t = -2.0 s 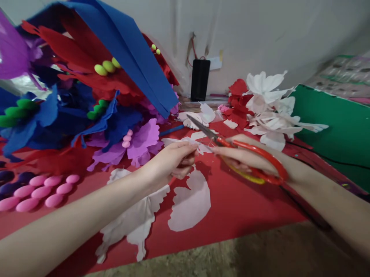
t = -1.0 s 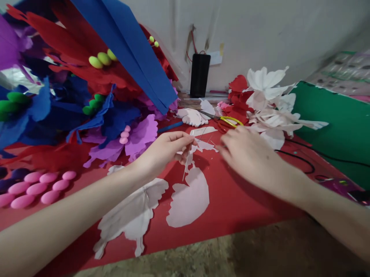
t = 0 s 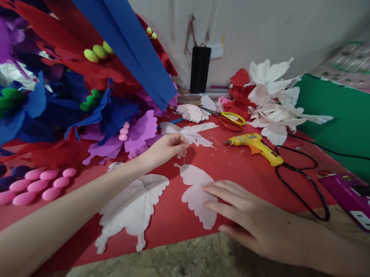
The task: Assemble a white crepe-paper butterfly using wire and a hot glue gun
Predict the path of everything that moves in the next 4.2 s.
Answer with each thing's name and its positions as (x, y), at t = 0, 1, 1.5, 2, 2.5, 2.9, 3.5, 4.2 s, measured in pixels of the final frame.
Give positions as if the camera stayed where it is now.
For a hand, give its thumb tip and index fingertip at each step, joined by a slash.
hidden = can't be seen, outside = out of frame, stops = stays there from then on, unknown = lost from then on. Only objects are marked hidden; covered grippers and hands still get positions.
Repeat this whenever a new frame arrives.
thin silver wire: (185, 158) (204, 166) (207, 173) (208, 189) (210, 196) (207, 196) (205, 193) (204, 193)
left hand: (189, 147)/(189, 149) (210, 173)/(204, 158) (213, 208)/(211, 159) (211, 214)/(209, 161) (212, 218)/(209, 167) (212, 222)/(207, 173) (211, 220)/(204, 171) (213, 217)/(204, 174)
right hand: (220, 221)/(201, 207) (205, 187)/(206, 190) (207, 184)/(212, 185) (204, 181)/(210, 185) (225, 190)/(213, 190) (226, 192)/(212, 190) (227, 193)/(212, 192) (227, 196)/(211, 195)

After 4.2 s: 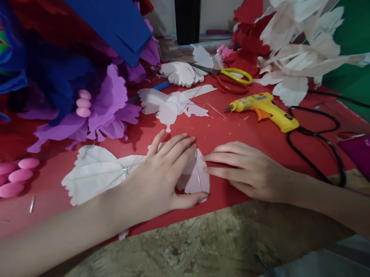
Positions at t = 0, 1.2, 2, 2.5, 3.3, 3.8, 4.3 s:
yellow hot glue gun: (263, 106) (263, 106) (263, 106) (262, 105) (270, 90) (252, 103) (271, 85)
right hand: (225, 175)/(206, 173) (225, 175)/(207, 173) (224, 177)/(203, 178) (272, 120)/(277, 111) (283, 112)/(279, 92) (261, 117)/(260, 106) (278, 107)/(278, 92)

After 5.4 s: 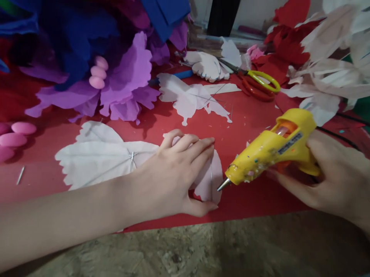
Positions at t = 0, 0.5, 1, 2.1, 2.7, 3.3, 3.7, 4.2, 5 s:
yellow hot glue gun: (277, 146) (273, 151) (274, 147) (283, 126) (293, 130) (272, 144) (271, 145) (271, 145) (283, 137)
left hand: (214, 205)/(211, 152) (216, 204)/(208, 154) (215, 204)/(209, 154) (217, 205)/(217, 139) (218, 205)/(217, 140) (215, 203)/(215, 149) stops
right hand: (273, 167)/(292, 157) (272, 166)/(288, 162) (271, 161)/(286, 158) (278, 145)/(287, 133) (265, 160)/(311, 146) (258, 166)/(285, 150) (256, 165)/(292, 157) (258, 165)/(300, 164) (264, 162)/(287, 140)

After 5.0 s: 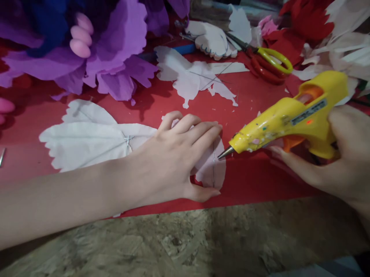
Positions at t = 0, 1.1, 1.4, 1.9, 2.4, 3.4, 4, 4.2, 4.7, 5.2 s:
yellow hot glue gun: (298, 118) (289, 116) (286, 117) (290, 108) (290, 117) (290, 124) (286, 117) (288, 131) (293, 110) (301, 103)
left hand: (216, 189)/(218, 131) (221, 190)/(218, 133) (218, 190)/(220, 127) (220, 188)/(221, 119) (220, 189)/(221, 119) (221, 191)/(221, 121) (220, 190)/(220, 121) (218, 185)/(221, 122) (220, 186)/(221, 124) (214, 193)/(215, 122)
right hand: (271, 147)/(300, 122) (267, 141)/(292, 121) (266, 142)/(293, 124) (263, 133)/(295, 114) (268, 144)/(296, 127) (268, 150)/(294, 138) (264, 144)/(288, 124) (268, 156)/(305, 149) (270, 137)/(297, 119) (276, 134)/(300, 104)

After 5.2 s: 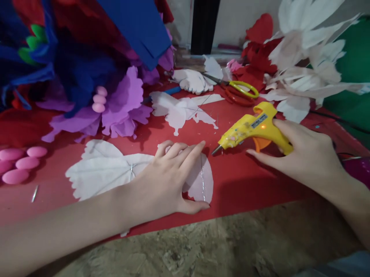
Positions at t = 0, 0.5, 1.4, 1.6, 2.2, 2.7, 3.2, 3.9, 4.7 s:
yellow hot glue gun: (258, 127) (271, 110) (270, 116) stops
white crepe-paper wing cutout: (172, 109) (172, 109) (172, 109) (169, 100) (186, 75) (203, 142) (196, 161) (197, 167) (199, 167)
left hand: (207, 207)/(201, 145) (214, 215)/(203, 143) (186, 144)/(177, 126) (186, 144)/(177, 122) (170, 119)/(186, 123) (191, 150)/(201, 157) (188, 180)/(197, 182) (189, 189)/(199, 188) (193, 190)/(201, 188)
right hand: (248, 151)/(264, 124) (257, 123)/(278, 122) (205, 117)/(192, 116) (186, 116)/(171, 112) (192, 74)/(189, 85) (199, 124)/(195, 122) (185, 141)/(179, 135) (193, 144)/(180, 142) (195, 145)/(182, 144)

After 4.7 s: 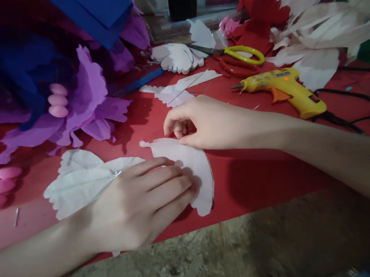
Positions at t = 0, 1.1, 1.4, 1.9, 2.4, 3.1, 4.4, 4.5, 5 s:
white crepe-paper wing cutout: (192, 166) (193, 167) (194, 168) (193, 165) (193, 170) (188, 170) (184, 157) (183, 157) hidden
left hand: (183, 200)/(196, 192) (186, 204)/(196, 195) (186, 203)/(199, 193) (180, 207)/(207, 189) (188, 214)/(211, 174) (192, 262)/(217, 191) (184, 194)/(191, 173) (184, 196)/(191, 175) (163, 175)/(191, 175)
right hand: (185, 139)/(170, 140) (189, 136)/(171, 141) (188, 138)/(171, 141) (191, 137)/(172, 143) (188, 138)/(174, 142) (183, 131)/(172, 134) (210, 170)/(203, 163) (208, 168)/(204, 169) (191, 168)/(187, 162)

